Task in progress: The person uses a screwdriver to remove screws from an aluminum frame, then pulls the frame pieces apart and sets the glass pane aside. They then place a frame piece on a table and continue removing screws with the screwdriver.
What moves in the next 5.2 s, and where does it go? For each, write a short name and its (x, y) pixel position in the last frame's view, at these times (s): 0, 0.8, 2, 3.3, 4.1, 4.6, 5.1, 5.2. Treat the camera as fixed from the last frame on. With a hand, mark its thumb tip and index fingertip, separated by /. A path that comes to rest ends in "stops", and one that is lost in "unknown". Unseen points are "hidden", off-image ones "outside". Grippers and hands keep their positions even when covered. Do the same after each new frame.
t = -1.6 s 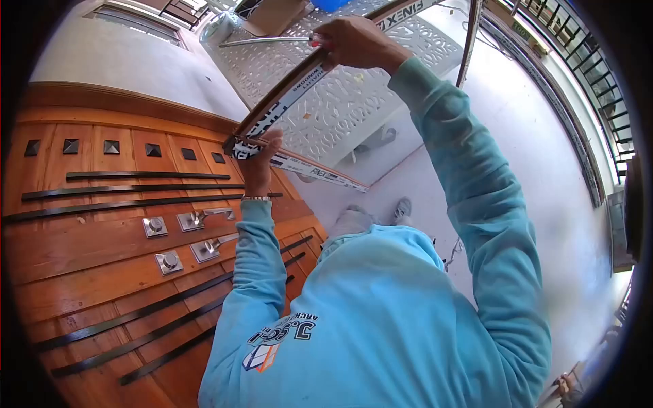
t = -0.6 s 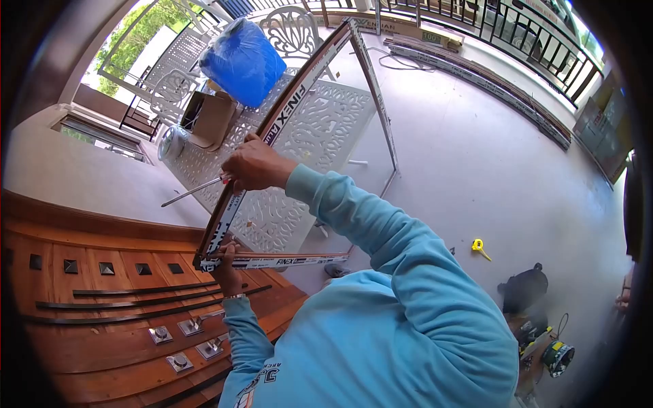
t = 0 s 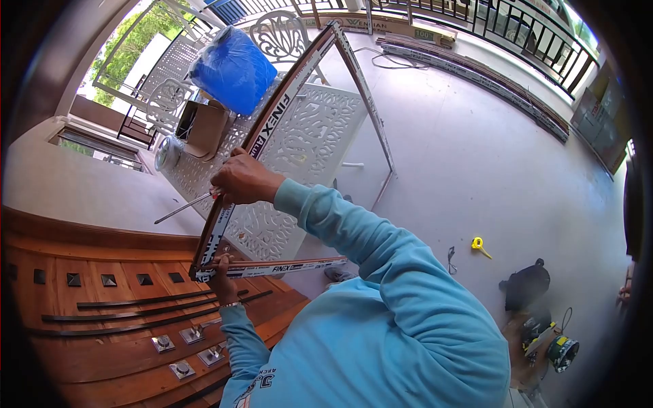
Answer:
brown aluminum window frame with glass pane: (311, 168) (259, 221) (179, 286) (189, 267) (193, 256) (211, 230) stops
red-handled screwdriver: (200, 199) (239, 222) (193, 303) (193, 307) (203, 304) (210, 309) (199, 305) (204, 310)
left hand: (225, 259)/(219, 260) (229, 260)/(222, 255) (190, 305)/(200, 307) (197, 308)/(187, 294) (186, 316)/(192, 310) (187, 317)/(201, 315) (181, 309)/(196, 309) (186, 314)/(202, 318)
right hand: (227, 201)/(227, 191) (263, 238)/(254, 224) (215, 332)/(198, 325) (199, 303)/(200, 300) (186, 239)/(180, 231) (208, 219)/(216, 185) (208, 220)/(223, 188) (208, 220)/(223, 188)

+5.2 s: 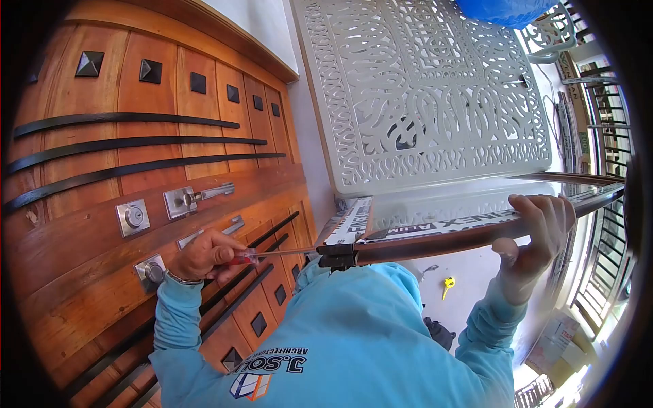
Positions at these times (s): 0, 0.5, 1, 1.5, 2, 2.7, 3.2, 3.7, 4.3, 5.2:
brown aluminum window frame with glass pane: (444, 212) (441, 231) (453, 320) (471, 279) (489, 258) (515, 237) (521, 241) (518, 237) (512, 247) (515, 253)
red-handled screwdriver: (265, 254) (268, 247) (260, 242) (259, 249) (259, 242) (256, 231) (256, 224) (260, 230) (255, 244) (258, 245)
left hand: (228, 252)/(247, 253) (242, 244)/(252, 243) (185, 227)/(211, 235) (178, 249)/(199, 259) (186, 247)/(207, 257) (183, 241)/(205, 250) (183, 233)/(205, 247) (193, 243)/(210, 245) (186, 248)/(207, 264) (192, 245)/(204, 263)
right hand: (490, 250)/(519, 198) (490, 248)/(518, 201) (321, 282)/(311, 265) (295, 261)/(313, 250) (301, 250)/(309, 240) (307, 246)/(311, 236) (316, 244)/(315, 236) (307, 250)/(311, 234) (316, 234)/(313, 229) (313, 242)/(305, 239)

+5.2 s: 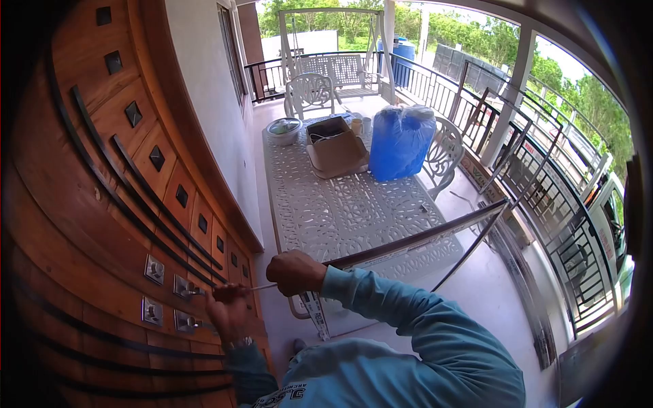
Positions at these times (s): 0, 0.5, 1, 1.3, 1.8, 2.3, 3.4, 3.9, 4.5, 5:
brown aluminum window frame with glass pane: (398, 267) (397, 268) (367, 284) (362, 280) (361, 257) (352, 256) (371, 263) (381, 265) stops
right hand: (285, 279)/(280, 279) (287, 280)/(283, 280) (340, 276)/(336, 254) (343, 274)/(348, 263) (335, 277)/(343, 265) stops

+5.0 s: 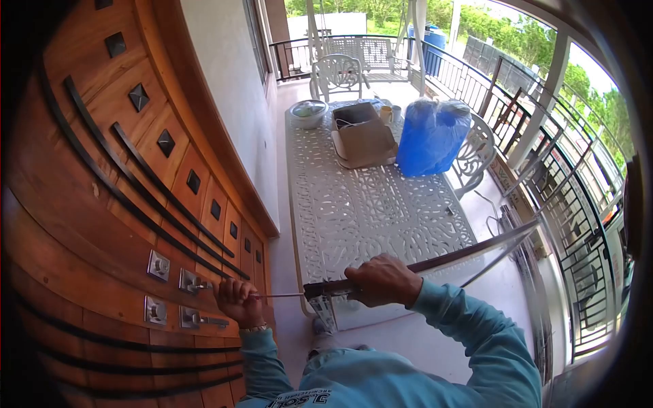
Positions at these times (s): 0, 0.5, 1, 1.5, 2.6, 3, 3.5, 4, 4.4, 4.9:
brown aluminum window frame with glass pane: (403, 291) (416, 282) (421, 283) (425, 290) (430, 283) stops
left hand: (204, 283)/(222, 294) (215, 284)/(223, 294) (209, 287)/(222, 291) (210, 282)/(228, 288) (242, 294)/(248, 303) (256, 309)/(248, 310) (250, 307)/(250, 306) (250, 309)/(250, 307) (254, 311)/(260, 297) (250, 294)/(249, 310)

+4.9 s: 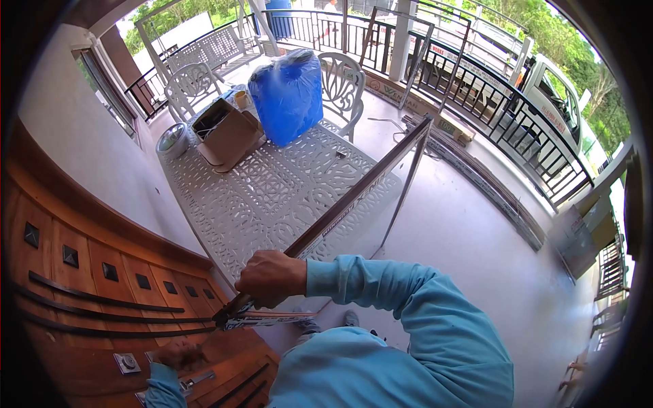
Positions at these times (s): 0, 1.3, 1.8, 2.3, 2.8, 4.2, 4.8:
brown aluminum window frame with glass pane: (332, 245) (285, 276) (270, 275) (261, 276) (262, 279) (266, 275) (266, 275)
left hand: (192, 345)/(204, 357) (202, 351)/(198, 347) (186, 350)/(202, 346) (202, 352)/(194, 343) (184, 348)/(203, 352) (196, 355)/(199, 345) (205, 356)/(205, 353)

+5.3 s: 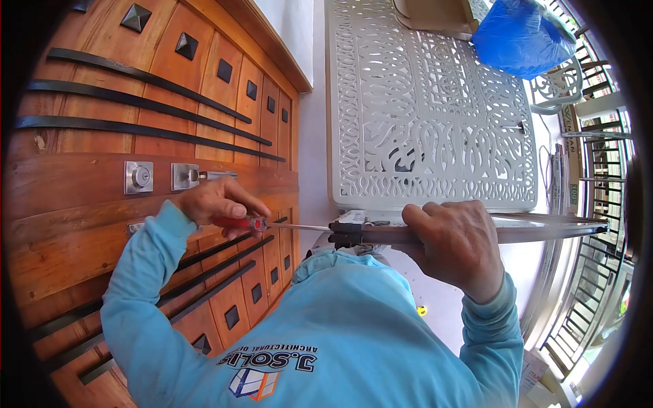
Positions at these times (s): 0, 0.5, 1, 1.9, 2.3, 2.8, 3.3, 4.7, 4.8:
left hand: (248, 218)/(270, 215) (274, 235)/(254, 218) (264, 234)/(276, 244) (261, 236)/(257, 250) (273, 238)/(261, 220) (262, 244)/(259, 236) (250, 221)/(271, 227) (272, 243)/(269, 219) (258, 241)/(270, 223)
right hand: (405, 242)/(424, 229) (416, 229)/(425, 228) (415, 229)/(426, 229) (411, 233)/(424, 228) (412, 234)/(424, 226) (413, 231)/(426, 228) (412, 234)/(424, 227) (409, 239)/(423, 228) (409, 240)/(423, 229)

